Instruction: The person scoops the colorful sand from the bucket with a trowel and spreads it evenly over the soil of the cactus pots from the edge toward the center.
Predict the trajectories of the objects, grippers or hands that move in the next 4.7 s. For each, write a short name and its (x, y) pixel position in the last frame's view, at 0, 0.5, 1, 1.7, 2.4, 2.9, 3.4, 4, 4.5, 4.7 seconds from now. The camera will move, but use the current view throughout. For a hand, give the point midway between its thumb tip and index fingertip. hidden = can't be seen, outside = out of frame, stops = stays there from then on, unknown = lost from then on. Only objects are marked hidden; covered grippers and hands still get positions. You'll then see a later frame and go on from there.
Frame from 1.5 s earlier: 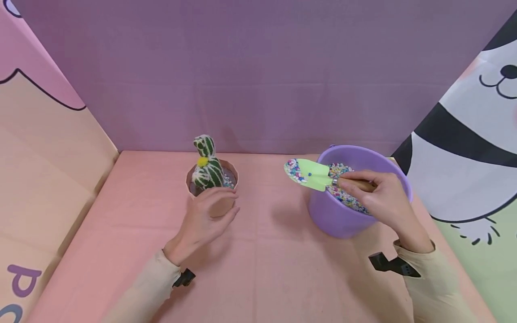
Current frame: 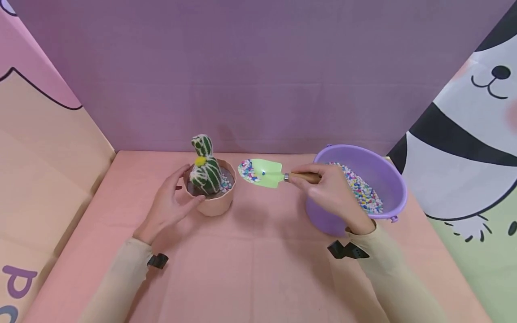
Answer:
green trowel with wooden handle: (277, 176) (262, 174) (255, 176) (252, 174) stops
right hand: (297, 177) (281, 175) (272, 176) stops

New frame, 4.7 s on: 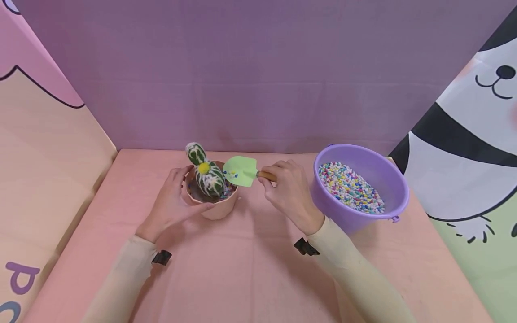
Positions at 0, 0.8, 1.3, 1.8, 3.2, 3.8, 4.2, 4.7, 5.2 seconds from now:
green trowel with wooden handle: (252, 172) (251, 174) (256, 172) (264, 171) (294, 168) (319, 164) (336, 166) (350, 168) (363, 172)
left hand: (214, 184) (217, 184) (215, 183) (198, 167) (253, 186) (287, 190) (308, 190) (325, 186) (328, 184)
right hand: (270, 176) (269, 176) (274, 175) (281, 175) (312, 171) (336, 169) (352, 170) (367, 174) (380, 176)

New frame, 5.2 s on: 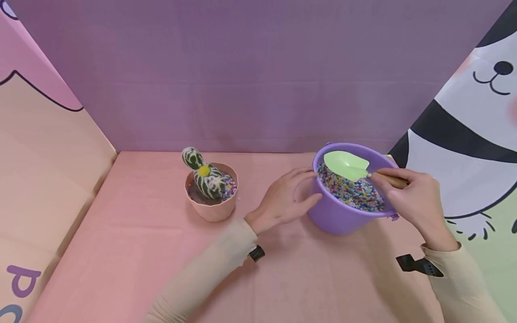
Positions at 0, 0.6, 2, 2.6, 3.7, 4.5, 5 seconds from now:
green trowel with wooden handle: (362, 170) (380, 184) (357, 188) (366, 187) (371, 184) (370, 183) (362, 181)
right hand: (378, 175) (395, 184) (372, 190) (384, 189) (392, 189) (391, 188) (384, 186)

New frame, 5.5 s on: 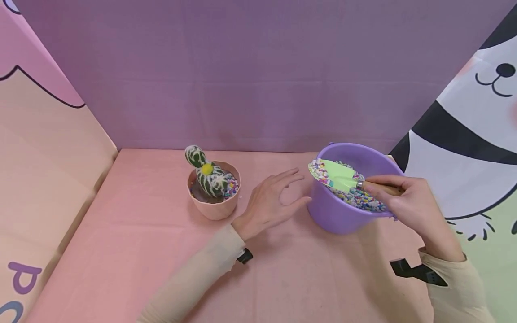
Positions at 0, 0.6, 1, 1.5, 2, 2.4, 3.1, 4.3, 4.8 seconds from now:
green trowel with wooden handle: (350, 180) (334, 179) (324, 178) (312, 177) (298, 177) (287, 177) (272, 176) (258, 176) (257, 176)
left hand: (315, 187) (302, 187) (295, 191) (288, 195) (282, 201) (270, 205) (237, 204) (212, 186) (214, 186)
right hand: (370, 184) (356, 182) (345, 180) (333, 180) (319, 179) (309, 178) (292, 177) (275, 176) (274, 176)

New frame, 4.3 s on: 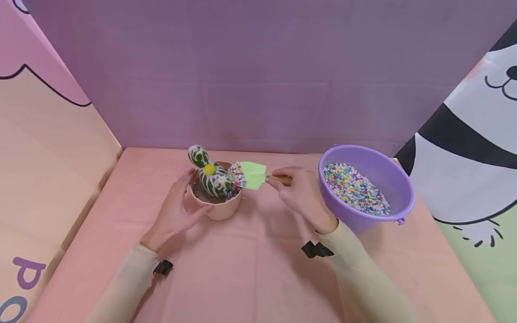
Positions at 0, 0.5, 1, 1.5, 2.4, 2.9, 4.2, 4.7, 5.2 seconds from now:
left hand: (215, 186) (217, 187) (218, 188) (218, 184) (221, 186) (222, 186) (227, 185) stops

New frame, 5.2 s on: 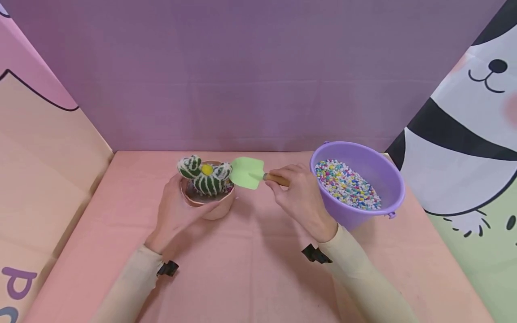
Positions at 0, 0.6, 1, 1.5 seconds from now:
green trowel with wooden handle: (259, 175) (267, 169) (280, 163) (300, 163)
left hand: (221, 183) (195, 176) (192, 175) (216, 183)
right hand: (276, 178) (285, 172) (299, 168) (318, 168)

